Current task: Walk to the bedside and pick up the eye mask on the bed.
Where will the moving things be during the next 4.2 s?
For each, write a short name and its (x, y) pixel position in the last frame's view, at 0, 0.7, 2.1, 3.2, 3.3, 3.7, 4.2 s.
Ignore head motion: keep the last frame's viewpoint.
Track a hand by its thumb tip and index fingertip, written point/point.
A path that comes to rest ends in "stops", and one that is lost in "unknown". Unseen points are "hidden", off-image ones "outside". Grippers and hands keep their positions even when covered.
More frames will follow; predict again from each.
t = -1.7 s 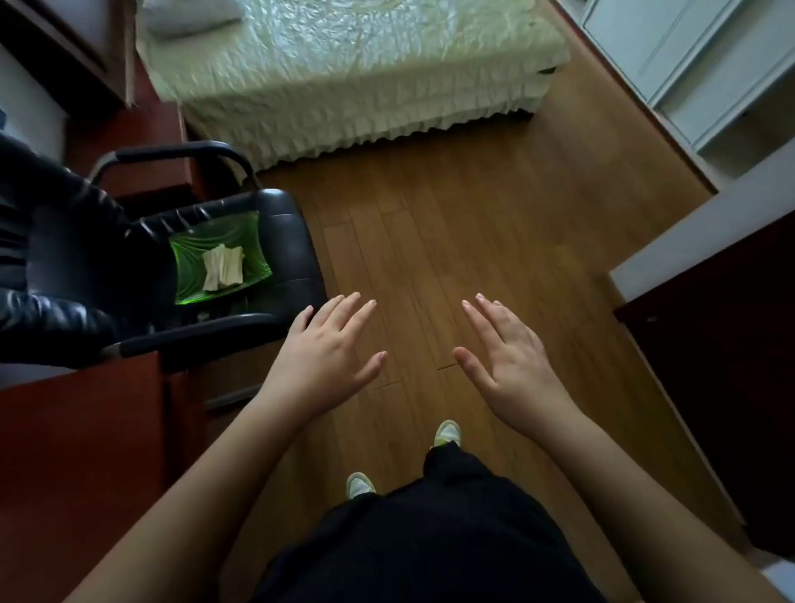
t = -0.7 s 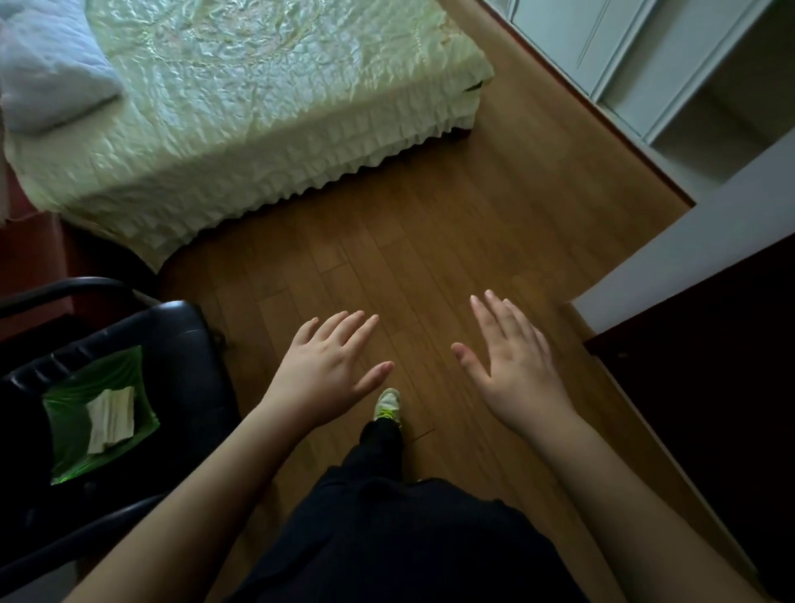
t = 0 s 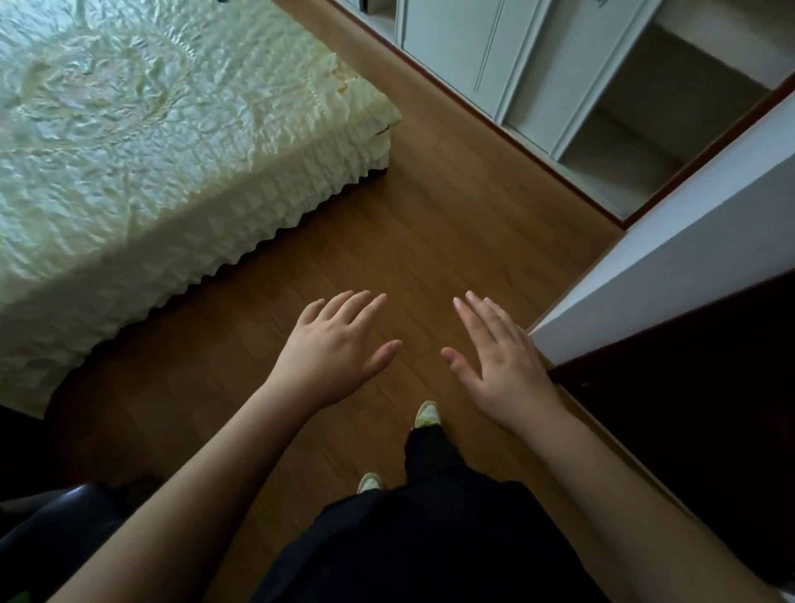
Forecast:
left hand: (400, 340)/(382, 290) (458, 150)/(438, 134) outside outside outside outside outside
right hand: (446, 348)/(457, 297) (483, 136)/(488, 110) outside outside outside outside outside

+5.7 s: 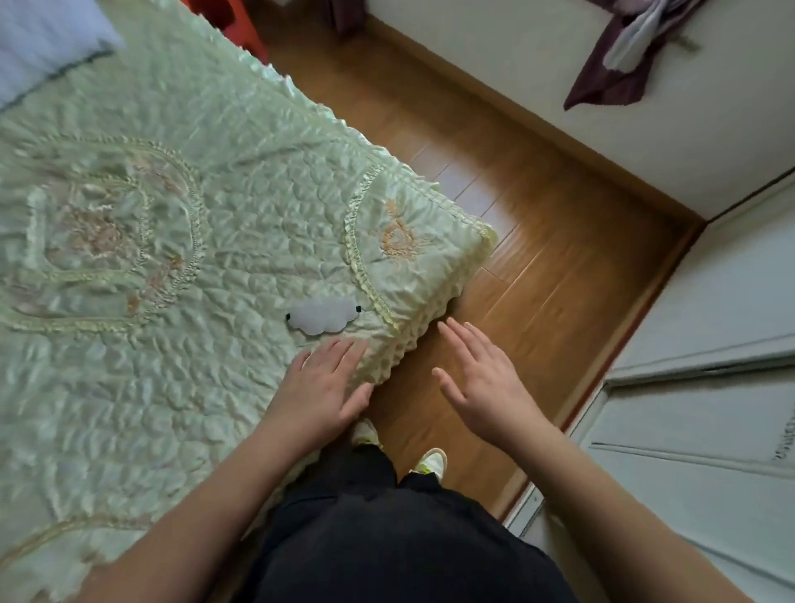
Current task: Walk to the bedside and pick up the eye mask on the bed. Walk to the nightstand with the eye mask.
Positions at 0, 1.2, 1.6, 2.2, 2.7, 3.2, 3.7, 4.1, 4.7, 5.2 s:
grey cloud-shaped eye mask: (323, 316) (323, 316) (323, 316) (319, 315) (295, 286) (241, 226) (213, 183) (205, 165) (233, 175) (253, 159)
left hand: (368, 379)/(362, 334) (294, 307)/(272, 288) (317, 330)/(298, 313) (326, 328)/(300, 307) (330, 310)/(294, 296) (292, 247)/(217, 220) (262, 210)/(188, 163) (229, 187)/(202, 178) (243, 201)/(226, 206) (215, 209)/(201, 199)
right hand: (434, 367)/(442, 319) (322, 290)/(306, 269) (326, 315)/(318, 291) (338, 319)/(336, 306) (317, 296)/(323, 292) (276, 252)/(263, 234) (233, 209)/(215, 186) (216, 172)/(197, 123) (235, 187)/(208, 159) (262, 169)/(237, 150)

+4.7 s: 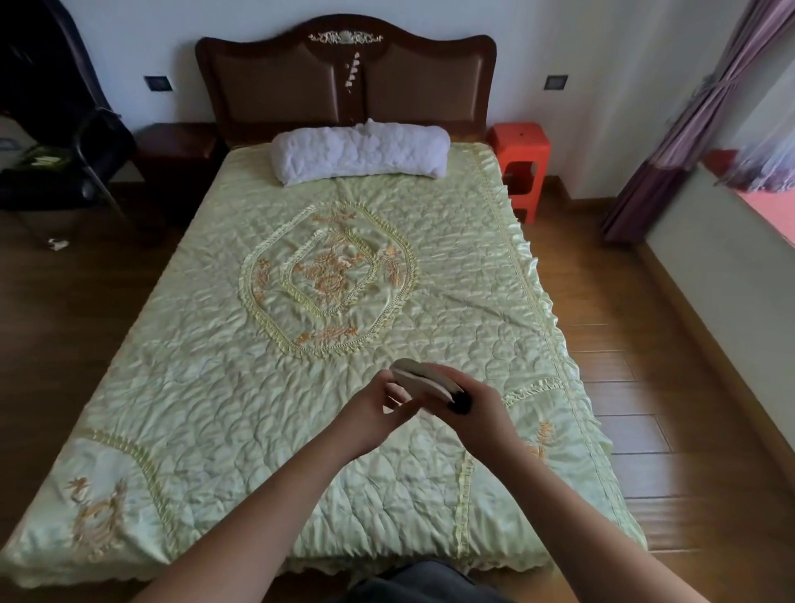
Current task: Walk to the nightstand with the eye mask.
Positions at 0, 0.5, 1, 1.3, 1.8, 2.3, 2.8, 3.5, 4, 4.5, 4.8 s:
grey cloud-shaped eye mask: (429, 383) (451, 387) (452, 375) (430, 377) (285, 429) outside outside outside outside outside outside
left hand: (419, 401)/(406, 386) (395, 394)/(393, 373) (402, 392)/(400, 364) (392, 424)/(391, 370) (239, 495)/(209, 443) outside outside outside outside outside outside
right hand: (421, 398)/(420, 367) (453, 396)/(446, 372) (465, 388)/(452, 365) (442, 392)/(431, 366) (299, 442)/(275, 419) outside outside outside outside outside outside

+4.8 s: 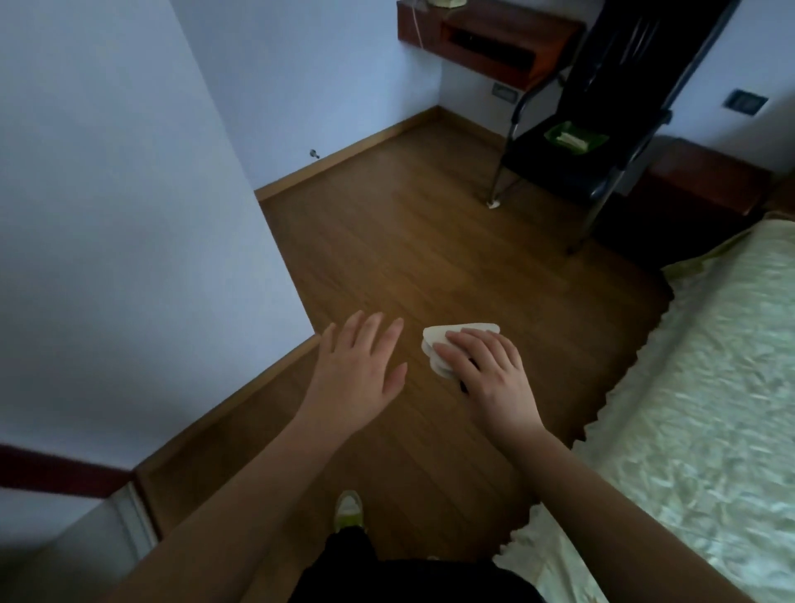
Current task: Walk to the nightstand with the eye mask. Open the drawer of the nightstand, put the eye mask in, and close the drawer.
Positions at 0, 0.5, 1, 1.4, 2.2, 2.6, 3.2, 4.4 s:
grey cloud-shaped eye mask: (455, 346) (501, 248) (617, 199) (668, 179) (753, 145) outside (780, 111) (703, 203)
left hand: (405, 362)/(393, 325) (451, 245)/(456, 217) (583, 192)/(585, 176) (633, 169)/(634, 156) (716, 138)/(724, 129) (756, 126)/(756, 119) (746, 111)/(749, 107) (667, 218)/(669, 215)
right hand: (455, 384)/(442, 342) (492, 278)/(494, 238) (607, 220)/(614, 189) (660, 192)/(666, 171) (748, 152)/(747, 140) (794, 134)/(791, 123) (783, 115)/(777, 109) (700, 211)/(701, 198)

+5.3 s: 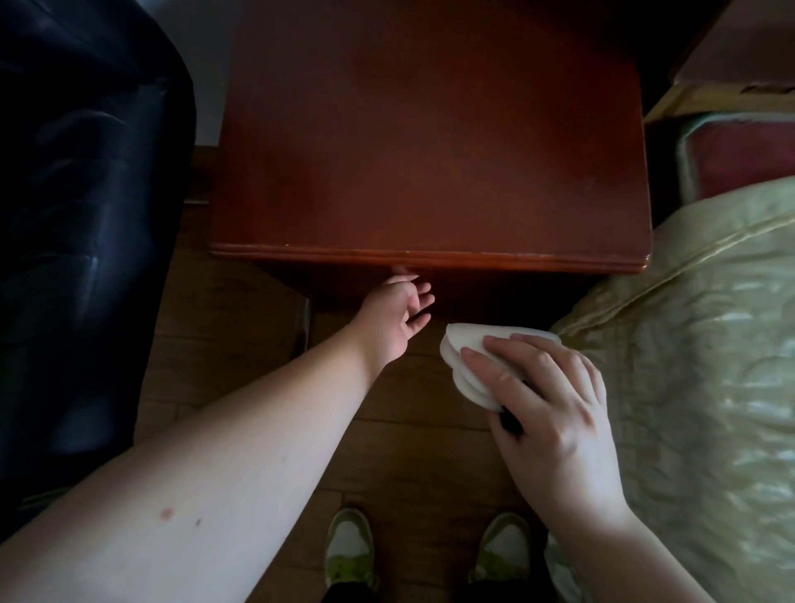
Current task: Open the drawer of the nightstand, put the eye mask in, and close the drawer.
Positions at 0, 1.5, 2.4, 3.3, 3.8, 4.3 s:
grey cloud-shaped eye mask: (493, 361) (458, 310) (432, 303) (437, 297) (407, 291) (407, 291)
red-brown wooden nightstand drawer: (422, 275) (409, 318) (407, 313) (407, 313) (410, 288) (410, 295)
left hand: (409, 315)/(421, 280) (387, 394)/(405, 377) (389, 387)/(405, 376) (385, 382)/(404, 365) (385, 350)/(399, 322) (313, 306)/(370, 313)
right hand: (500, 398)/(475, 350) (496, 300)/(526, 278) (471, 306)/(481, 302) (442, 368)/(450, 309) (459, 313)/(473, 280) (505, 344)/(510, 325)

